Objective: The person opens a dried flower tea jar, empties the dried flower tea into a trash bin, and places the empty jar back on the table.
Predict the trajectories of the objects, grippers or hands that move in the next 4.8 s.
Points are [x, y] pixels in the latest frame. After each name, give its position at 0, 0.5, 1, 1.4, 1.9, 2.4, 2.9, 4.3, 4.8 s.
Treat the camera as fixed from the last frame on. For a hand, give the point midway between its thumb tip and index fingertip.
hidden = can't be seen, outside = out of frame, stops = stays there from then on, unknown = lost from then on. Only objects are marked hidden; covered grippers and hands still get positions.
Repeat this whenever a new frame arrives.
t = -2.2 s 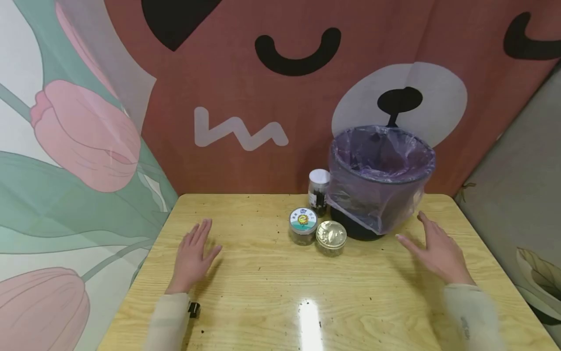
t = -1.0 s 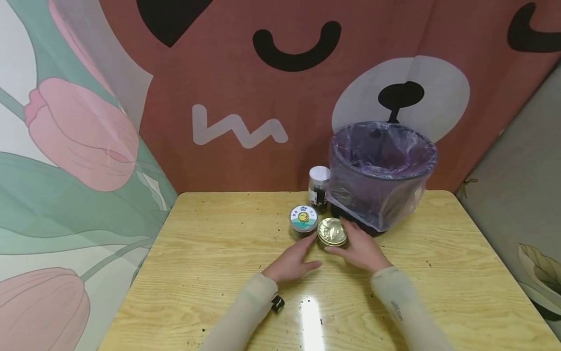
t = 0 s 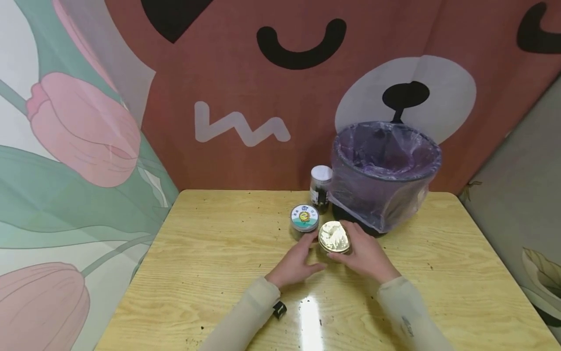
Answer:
clear flower tea jar: [333, 247] [322, 253] [317, 256] [318, 258] [317, 258] [316, 263] stops
gold metal lid: [334, 237] [323, 245] [317, 248] [318, 251] [317, 251] [317, 255] stops
right hand: [336, 238] [323, 248] [316, 251] stops

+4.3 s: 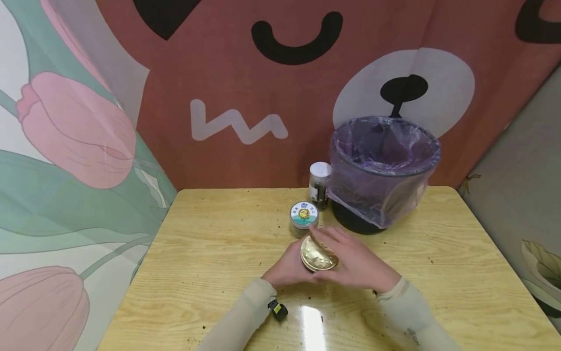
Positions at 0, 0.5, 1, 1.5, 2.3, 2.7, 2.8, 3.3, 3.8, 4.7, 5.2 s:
gold metal lid: [319, 253] [320, 253] [321, 254] [320, 254] [322, 255] [324, 257] [323, 254] [324, 255] [326, 258] [333, 255] [338, 244]
left hand: [327, 253] [328, 254] [331, 256] [330, 253] [330, 258] [331, 260] [331, 257] [332, 261] [334, 262] [335, 272] [331, 268]
right hand: [315, 252] [315, 251] [313, 254] [313, 253] [317, 254] [317, 257] [315, 255] [314, 256] [319, 260] [329, 259] [332, 242]

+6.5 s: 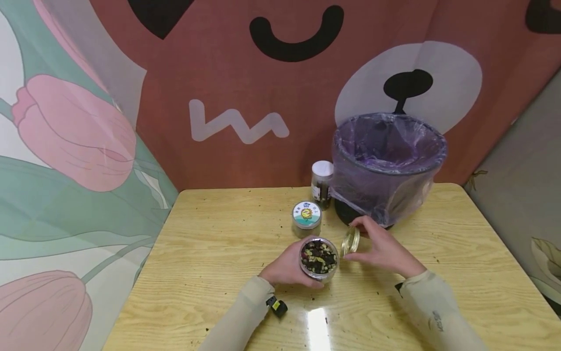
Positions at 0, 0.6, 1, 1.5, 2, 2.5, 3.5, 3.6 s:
clear flower tea jar: [319, 260] [320, 259] [320, 260] [320, 260] [320, 260] [310, 249] [307, 188] [306, 183]
left hand: [328, 265] [329, 265] [329, 265] [329, 265] [329, 264] [321, 253] [313, 189] [313, 183]
right hand: [351, 243] [354, 250] [353, 250] [353, 254] [353, 255] [350, 238] [386, 175] [387, 177]

